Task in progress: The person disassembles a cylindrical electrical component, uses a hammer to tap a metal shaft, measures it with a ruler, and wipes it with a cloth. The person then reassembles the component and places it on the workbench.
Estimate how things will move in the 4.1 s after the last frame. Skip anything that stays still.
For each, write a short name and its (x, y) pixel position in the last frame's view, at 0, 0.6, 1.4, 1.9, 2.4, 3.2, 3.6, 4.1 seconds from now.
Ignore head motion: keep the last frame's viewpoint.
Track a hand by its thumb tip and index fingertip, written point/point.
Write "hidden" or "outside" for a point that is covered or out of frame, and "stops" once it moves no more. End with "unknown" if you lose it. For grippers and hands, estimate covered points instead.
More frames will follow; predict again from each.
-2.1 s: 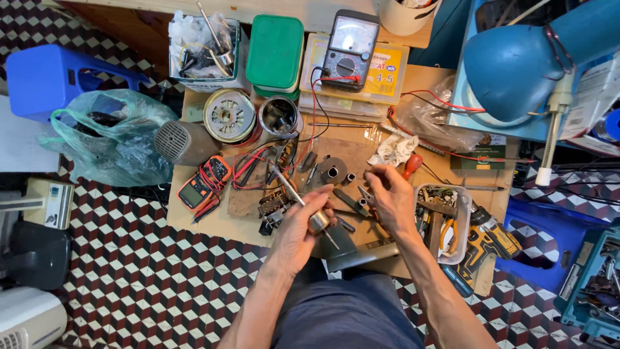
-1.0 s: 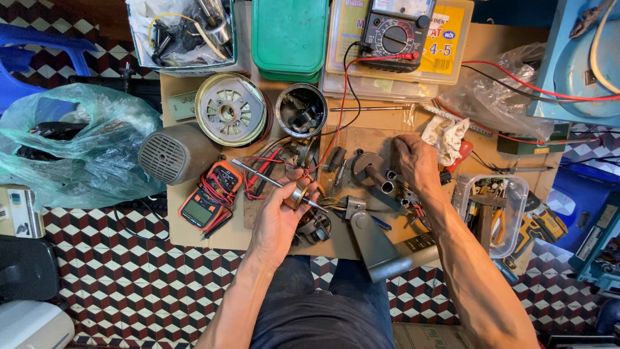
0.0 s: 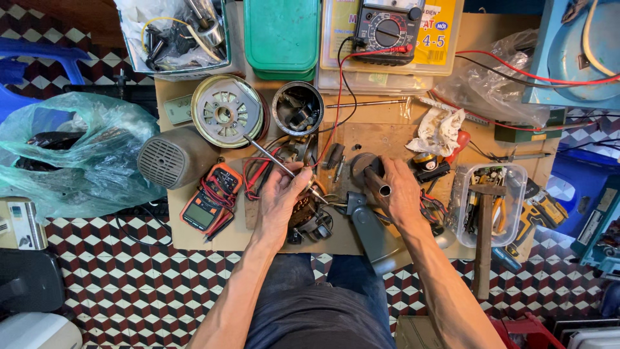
metal rotor with long shaft: (303, 184) (305, 175) (361, 190) (376, 202) (379, 190) (384, 174) (386, 170) (429, 178)
steel tube socket: (378, 184) (420, 164) stops
small dark metal bushing: hidden hidden (438, 167) (466, 175) (468, 164) (473, 141) (472, 145) (454, 165)
left hand: (305, 175)/(301, 166) (323, 179)/(308, 161) (380, 199)/(374, 170) (390, 220)/(389, 178) (397, 209)/(390, 170) (398, 192)/(393, 158) (406, 185)/(396, 150) (451, 188)/(458, 158)
right hand: (369, 180)/(381, 161) (353, 149)/(363, 141) (445, 176)/(449, 156) (478, 187)/(470, 174) (483, 172)/(481, 157) (489, 146)/(482, 132) (490, 147)/(480, 139) (465, 161)/(468, 151)

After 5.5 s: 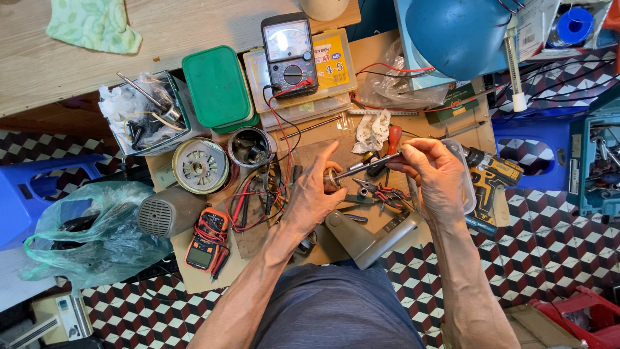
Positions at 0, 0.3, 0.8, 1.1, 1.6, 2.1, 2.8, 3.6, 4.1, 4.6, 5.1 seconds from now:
metal rotor with long shaft: (331, 179) (330, 178) (330, 177) (330, 179) (351, 197) (357, 202) (353, 191) (353, 190) (357, 152) (352, 139) (351, 143)
small dark metal bushing: (399, 155) (395, 155) (379, 160) (371, 162) hidden hidden hidden hidden hidden hidden hidden
left hand: (345, 191)/(336, 141) (342, 191)/(333, 143) (344, 189)/(336, 142) (344, 190)/(336, 147) (360, 190)/(356, 171) (357, 183)/(369, 173) (368, 201)/(342, 142) (365, 200)/(356, 133) (349, 148)/(359, 134) (344, 143)/(347, 134) (344, 149)/(346, 139)
right hand: (411, 148)/(407, 143) (407, 149)/(404, 144) (390, 154)/(387, 154) (382, 154)/(382, 160) (409, 149)/(384, 147) (402, 151)/(385, 151) (375, 173)/(354, 168) (369, 180)/(362, 180) (412, 169)/(406, 158) (395, 168)/(404, 146) (379, 160)/(395, 125)

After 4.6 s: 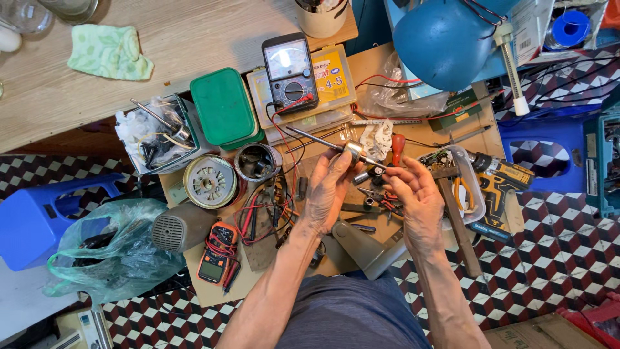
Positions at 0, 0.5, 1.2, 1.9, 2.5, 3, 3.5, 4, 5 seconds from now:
metal rotor with long shaft: (353, 152) (352, 157) (349, 159) (305, 189) (319, 191) (332, 181) (337, 188) (317, 188) (306, 200)
hammer with wooden handle: (455, 213) (455, 213) (455, 213) (455, 213) (455, 213) (455, 213) (455, 213) (450, 186) (322, 280)
left hand: (344, 157)/(347, 147) (345, 163)/(346, 153) (342, 164)/(342, 154) (314, 200)/(303, 185) (333, 201)/(322, 186) (343, 191)/(333, 172) (353, 195)/(337, 176) (332, 195)/(312, 170) (315, 189)/(309, 185)
right hand: (396, 179)/(404, 157) (379, 172)/(395, 137) (394, 171)/(408, 137) (446, 191)/(454, 173) (432, 208)/(441, 191) (439, 211)/(444, 199) (469, 182)/(476, 177) (441, 182)/(450, 167) (339, 245)/(334, 211)

